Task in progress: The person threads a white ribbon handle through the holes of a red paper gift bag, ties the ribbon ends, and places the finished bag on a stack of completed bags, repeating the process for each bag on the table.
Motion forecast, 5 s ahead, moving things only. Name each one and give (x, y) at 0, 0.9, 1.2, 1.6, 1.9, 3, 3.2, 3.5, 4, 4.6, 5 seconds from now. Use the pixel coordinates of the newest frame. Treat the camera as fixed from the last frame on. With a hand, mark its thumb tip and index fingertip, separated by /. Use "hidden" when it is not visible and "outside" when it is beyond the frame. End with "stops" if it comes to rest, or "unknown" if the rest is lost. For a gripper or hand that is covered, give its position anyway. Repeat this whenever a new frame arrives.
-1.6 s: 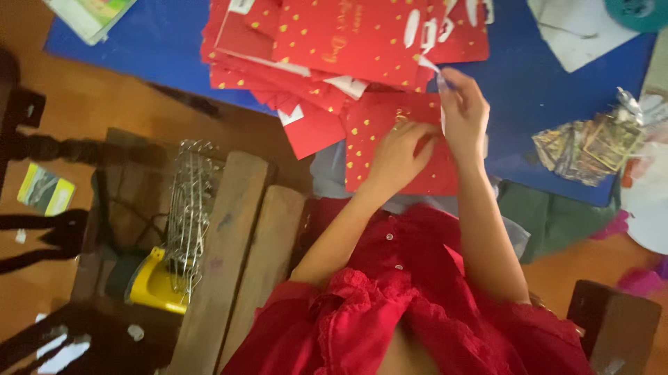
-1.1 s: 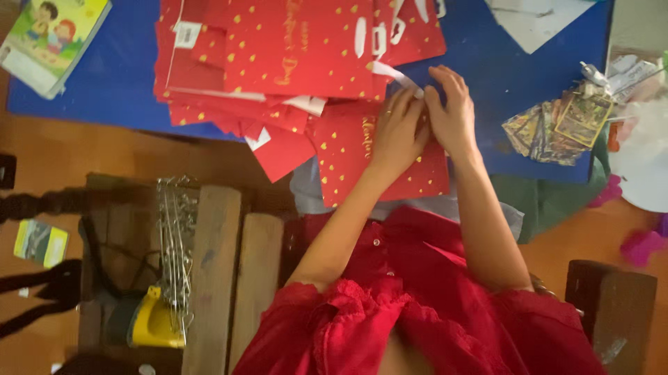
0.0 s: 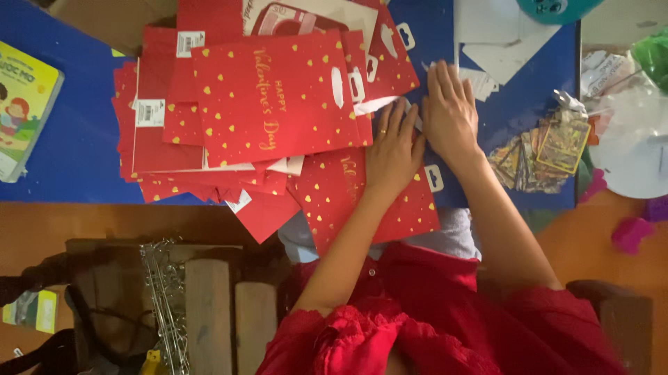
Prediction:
white ribbon: hidden hidden hidden (488, 157) (500, 154) (500, 152) (502, 151) (503, 153) (491, 151) stops
left hand: (423, 138)/(413, 108) (420, 129)/(416, 106) (419, 124)/(416, 104) (431, 188)/(408, 147) (422, 200)/(395, 148) (407, 174)/(398, 162) (414, 184)/(400, 159) (403, 179)/(397, 173) (399, 180)/(395, 173) (399, 179)/(397, 172) (398, 179)/(396, 179)
right hand: (426, 101)/(434, 66) (482, 21)/(473, 21) unknown

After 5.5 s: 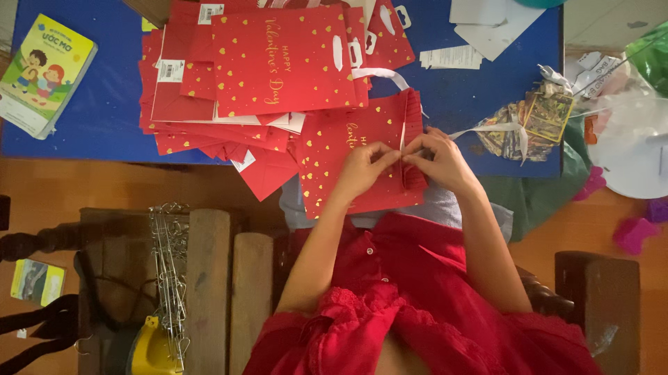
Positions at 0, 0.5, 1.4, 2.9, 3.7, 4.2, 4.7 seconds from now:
white ribbon: (482, 128) (481, 129) (466, 137) (391, 146) (384, 146) (378, 151) (379, 152)
left hand: (400, 157)/(396, 159) (390, 152)/(389, 148) (386, 142)/(386, 139) (388, 146)/(387, 142) (394, 156)/(393, 148) (390, 151)/(390, 141) (387, 149)/(387, 146)

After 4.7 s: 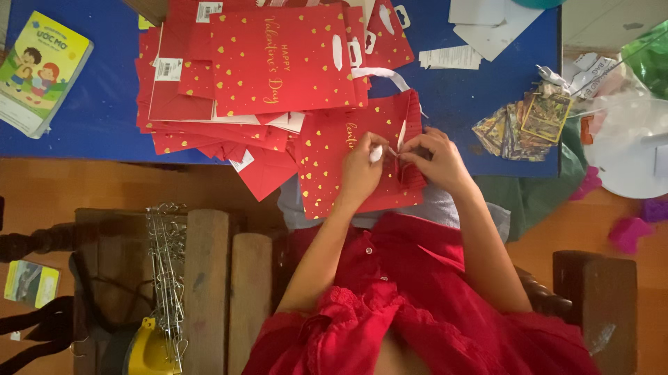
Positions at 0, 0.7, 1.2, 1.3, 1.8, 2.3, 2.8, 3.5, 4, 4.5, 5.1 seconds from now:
white ribbon: (378, 152) (380, 158) (374, 158) (376, 159) (373, 150) (373, 161) (353, 150) (347, 167) (369, 179) (402, 194) (401, 197)
left hand: (386, 149)/(385, 146) (401, 164)/(399, 160) (392, 160)/(387, 154) (398, 163)/(392, 156) (384, 145)/(381, 146) (392, 162)/(393, 157) (352, 150)/(350, 146) (317, 196)/(318, 194) (358, 227)/(356, 214) (387, 151)/(388, 146) (396, 143)/(395, 142)
right hand: (404, 158)/(407, 151) (414, 156)/(417, 151) (410, 158)/(414, 152) (410, 158)/(414, 151) (409, 156)/(414, 151) (406, 157)/(414, 151) (413, 153)/(416, 142) (414, 151)/(418, 145) (412, 142)/(419, 125) (405, 147)/(412, 137) (407, 152)/(412, 131)

